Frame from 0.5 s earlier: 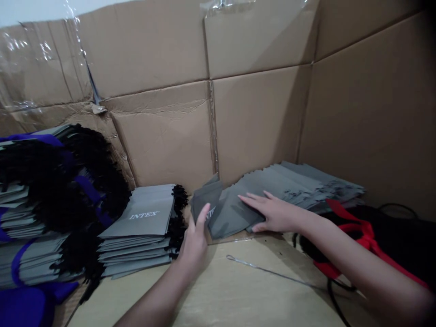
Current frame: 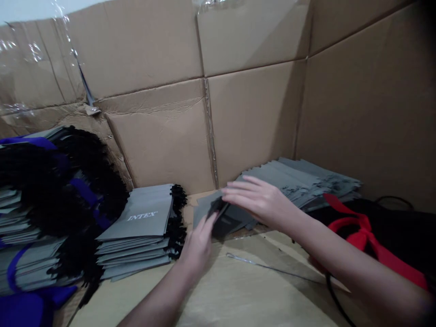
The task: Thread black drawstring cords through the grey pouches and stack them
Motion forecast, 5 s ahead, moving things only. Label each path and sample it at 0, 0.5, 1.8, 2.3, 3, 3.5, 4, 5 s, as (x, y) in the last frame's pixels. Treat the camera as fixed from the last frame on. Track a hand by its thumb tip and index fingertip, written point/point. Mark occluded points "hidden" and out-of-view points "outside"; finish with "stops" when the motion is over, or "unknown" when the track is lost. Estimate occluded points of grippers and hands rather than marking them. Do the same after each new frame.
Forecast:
stack of grey INTEX pouches: (215, 212) (223, 212) (200, 194) (220, 208) (225, 205) (215, 200) (223, 201) (225, 202)
left hand: (212, 228)/(217, 209) (211, 237)/(224, 213) (195, 225)/(193, 203) (222, 232)/(223, 215) (227, 238)/(227, 215) (200, 230)/(209, 206) (215, 230)/(216, 209) (210, 229)/(219, 211)
right hand: (237, 199)/(224, 196) (252, 215)/(250, 216) (264, 216)/(244, 193) (230, 215)/(217, 216) (247, 211)/(233, 214) (286, 206)/(271, 208) (265, 207)/(262, 215) (262, 223)/(254, 216)

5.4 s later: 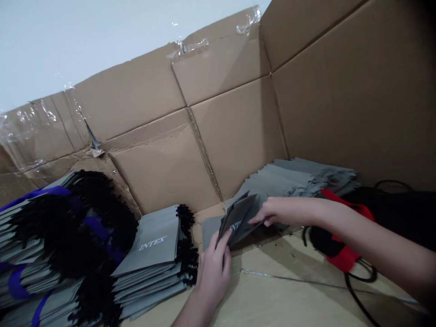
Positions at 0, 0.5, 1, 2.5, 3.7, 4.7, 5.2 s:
stack of grey INTEX pouches: (236, 219) (230, 220) (227, 218) (214, 221) (210, 224) (239, 238) (266, 286)
left hand: (226, 249)/(232, 229) (220, 242)/(225, 228) (216, 243)/(223, 225) (200, 225)/(189, 216) (203, 231)/(187, 225) (229, 263)/(243, 259) outside/(298, 326)
right hand: (267, 222)/(248, 227) (244, 202)/(229, 200) (283, 212)/(272, 215) (231, 205)/(228, 190) (241, 232)/(235, 209) unknown

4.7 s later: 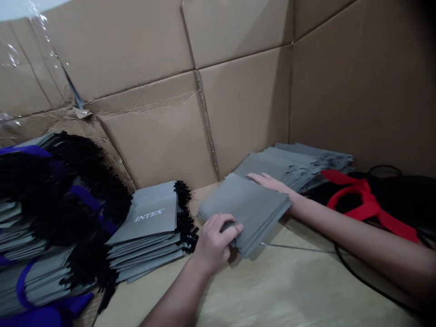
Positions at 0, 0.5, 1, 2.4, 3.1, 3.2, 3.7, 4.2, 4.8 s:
stack of grey INTEX pouches: (244, 211) (277, 251) outside outside outside outside outside outside outside
left hand: (232, 233)/(246, 230) (303, 292)/(311, 283) unknown

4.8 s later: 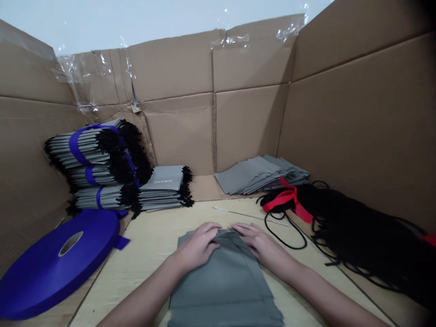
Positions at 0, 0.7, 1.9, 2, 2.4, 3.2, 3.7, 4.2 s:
stack of grey INTEX pouches: (222, 280) (220, 285) (218, 284) (218, 284) (216, 287) (217, 290) (216, 288) (221, 290)
left hand: (219, 245)/(224, 242) (213, 248)/(220, 251) (222, 250)/(225, 237) (223, 251)/(226, 236) (221, 251)/(223, 248) (225, 254)/(231, 248) (223, 254)/(231, 235) (228, 255)/(230, 245)
right hand: (238, 247)/(227, 239) (241, 250)/(231, 239) (248, 257)/(233, 238) (248, 259)/(234, 231) (253, 261)/(237, 230) (249, 265)/(240, 228) (250, 263)/(242, 224) (255, 268)/(243, 219)

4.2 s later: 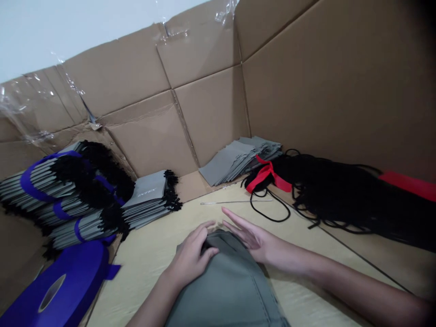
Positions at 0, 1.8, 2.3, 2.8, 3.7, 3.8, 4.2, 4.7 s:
stack of grey INTEX pouches: (223, 283) (157, 255) (143, 259) (141, 222) stops
bunch of grey INTEX pouches: (220, 164) (220, 164) (220, 164) (220, 164) (210, 167) (210, 167) (216, 165) (216, 166)
left hand: (217, 249)/(218, 237) (148, 276)/(161, 270) (122, 311)/(150, 272) (209, 188)/(212, 182) (204, 176)/(206, 163) (204, 179)/(211, 167) (217, 182)/(222, 176) (217, 181)/(222, 176)

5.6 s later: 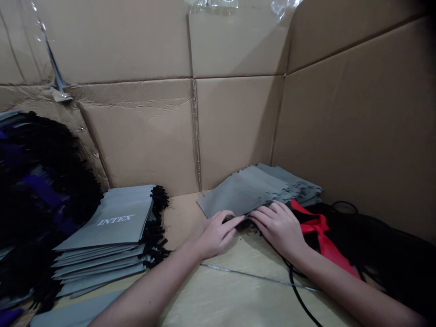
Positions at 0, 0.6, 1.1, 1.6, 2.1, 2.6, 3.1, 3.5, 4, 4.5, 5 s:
bunch of grey INTEX pouches: (233, 199) (232, 198) (231, 197) (228, 195) (228, 194) (229, 196) (233, 195) (229, 196) (232, 196) (229, 196) (235, 180)
left hand: (230, 229)/(244, 216) (234, 230)/(240, 217) (224, 226)/(237, 214) (220, 219)/(234, 205) (217, 215)/(226, 201) (222, 218)/(232, 210) (231, 228)/(239, 214) (217, 224)/(239, 208) (225, 224)/(236, 212) (225, 222)/(229, 220) (201, 195)/(201, 198)
right hand: (253, 214)/(249, 214) (252, 220)/(241, 219) (254, 218)/(241, 213) (252, 219)/(239, 208) (249, 219)/(239, 213) (251, 217)/(243, 215) (248, 217)/(245, 216) (250, 217)/(250, 220) (245, 220)/(239, 212) (246, 220)/(236, 218) (263, 194)/(277, 175)

